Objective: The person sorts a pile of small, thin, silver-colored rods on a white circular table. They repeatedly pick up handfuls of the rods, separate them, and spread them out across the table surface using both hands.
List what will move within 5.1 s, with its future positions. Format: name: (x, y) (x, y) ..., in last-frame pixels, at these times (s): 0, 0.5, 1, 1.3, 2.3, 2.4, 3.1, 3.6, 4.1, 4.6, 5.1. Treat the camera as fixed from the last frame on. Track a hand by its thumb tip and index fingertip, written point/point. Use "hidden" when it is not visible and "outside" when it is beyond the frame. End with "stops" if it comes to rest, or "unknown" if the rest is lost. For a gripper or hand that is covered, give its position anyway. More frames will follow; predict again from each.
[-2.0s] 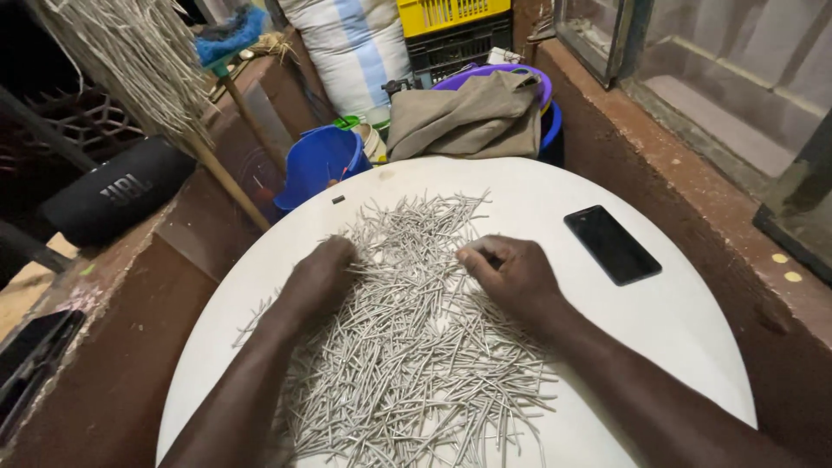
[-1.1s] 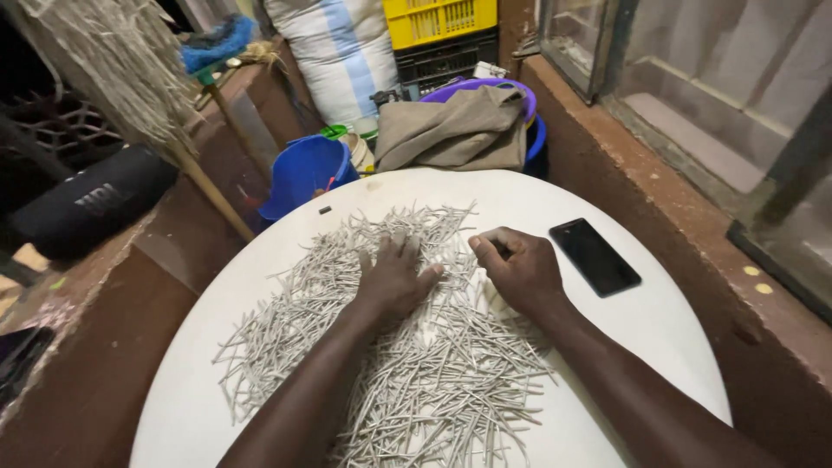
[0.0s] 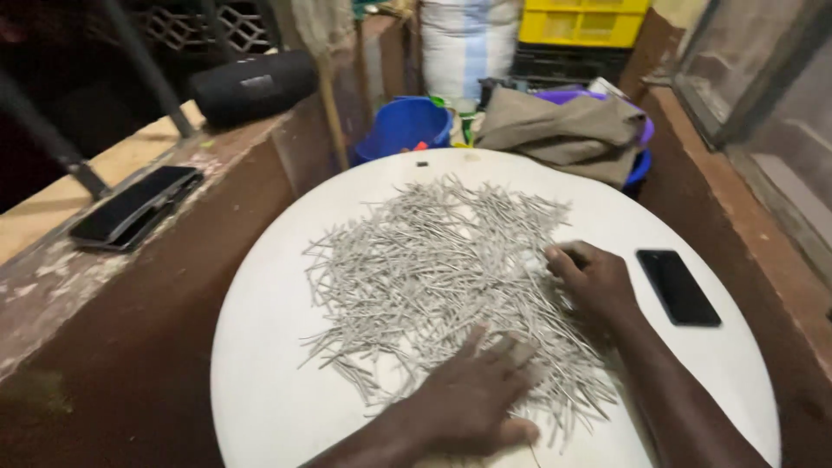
pile of thin silver rods: (455, 292) (459, 302) (469, 307) (458, 305) (454, 307) (460, 305) (452, 307) (460, 307) (452, 311) (456, 307) (461, 305)
left hand: (539, 435)/(545, 367) (475, 371)/(465, 343) (443, 322)/(418, 277) (448, 340)/(436, 289) (421, 364)/(429, 315) (417, 349)/(418, 301) (483, 329)/(465, 284) (449, 267)/(443, 252) (472, 274)/(482, 253) (434, 228)/(411, 221) (390, 359)/(385, 312)
right hand: (550, 253)/(548, 256) (547, 272)/(545, 266) (554, 266)/(552, 260) (502, 316)/(483, 283) (529, 290)/(525, 280) (525, 289)/(521, 282) (518, 278)/(525, 275) (530, 276)/(527, 269) (532, 272)/(524, 269) (539, 265)/(533, 262) (538, 274)/(534, 268)

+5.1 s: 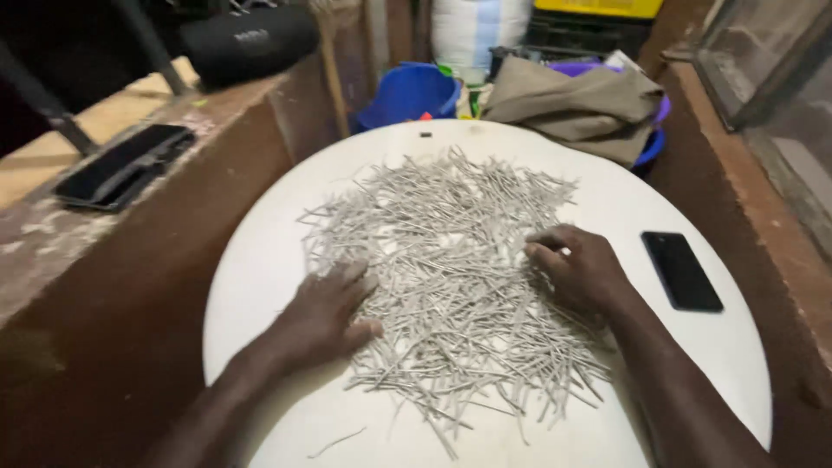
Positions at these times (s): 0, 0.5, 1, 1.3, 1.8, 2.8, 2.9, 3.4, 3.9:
pile of thin silver rods: (452, 276) (436, 283) (444, 274) (439, 274) (445, 273) (440, 273) (441, 271) (451, 279) (455, 277)
left hand: (380, 328)/(375, 282) (383, 333)/(402, 299) (435, 357)/(450, 311) (455, 386)/(471, 344) (470, 326)/(467, 306) (497, 336)/(498, 302) (492, 330)/(496, 290) (418, 190)/(420, 173) (342, 259)/(352, 236)
right hand: (531, 246)/(527, 239) (537, 251)/(535, 243) (565, 238)/(562, 232) (502, 294)/(499, 261) (549, 248)/(546, 237) (541, 252)/(541, 240) (548, 254)/(547, 237) (504, 264)/(509, 249) (395, 374)/(404, 383)

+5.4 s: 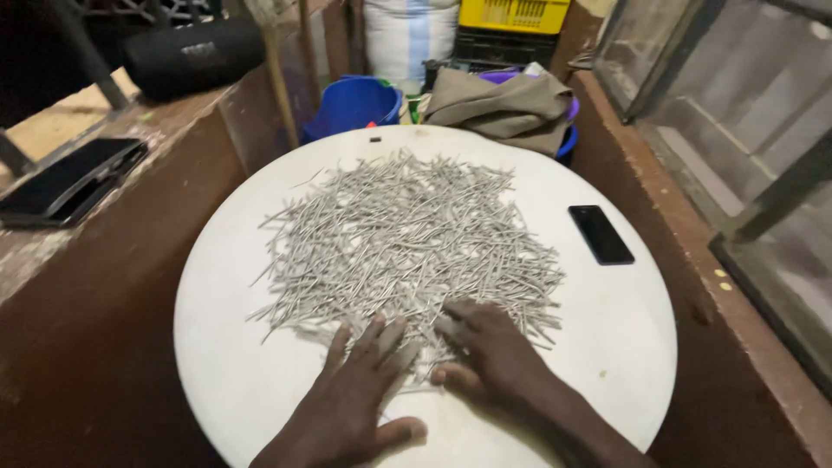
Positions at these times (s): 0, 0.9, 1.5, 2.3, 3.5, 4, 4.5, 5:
pile of thin silver rods: (413, 254) (412, 266) (411, 261) (403, 263) (417, 271) (418, 270) (423, 267) (417, 267)
left hand: (423, 433)/(421, 347) (421, 261)/(409, 239) (431, 267)/(424, 255) (436, 269)/(437, 254) (389, 235)/(360, 211) (373, 226)/(343, 202) (362, 287)/(334, 259) (358, 270)/(317, 241)
right hand: (435, 380)/(432, 327) (474, 248)/(488, 228) (491, 224)/(488, 212) (437, 193)/(459, 199) (455, 267)/(464, 231) (444, 273)/(455, 232) (421, 312)/(421, 258) (440, 276)/(456, 241)

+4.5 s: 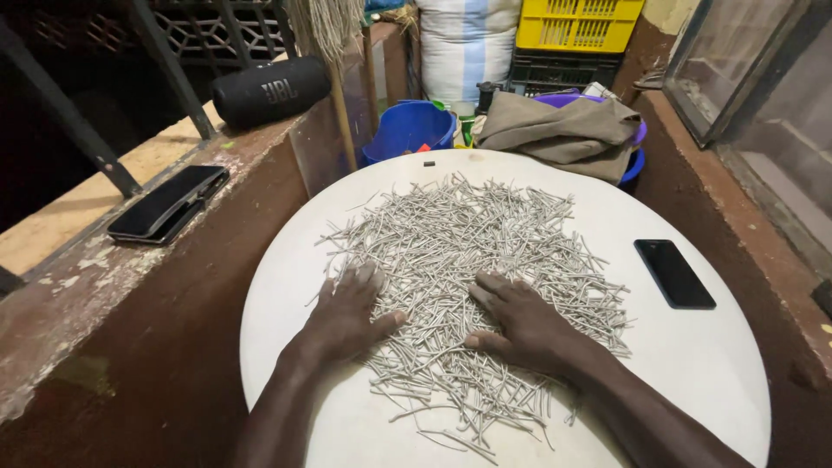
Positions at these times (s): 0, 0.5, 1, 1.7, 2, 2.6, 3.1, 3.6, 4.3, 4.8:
left hand: (406, 315)/(380, 283) (403, 296)/(365, 264) (394, 299)/(373, 263) (392, 291)/(364, 256) (386, 320)/(381, 267) (401, 378)/(394, 341) (292, 343)/(320, 341) (246, 335)/(299, 334) (300, 328)/(323, 337) (319, 333)/(337, 341)
right hand: (463, 344)/(466, 287) (485, 307)/(503, 270) (507, 276)/(530, 262) (543, 252)/(581, 248) (549, 342)/(575, 284) (554, 393)/(564, 352) (756, 372)/(701, 379) (687, 365)/(656, 377) (661, 367)/(637, 380) (645, 372)/(626, 395)

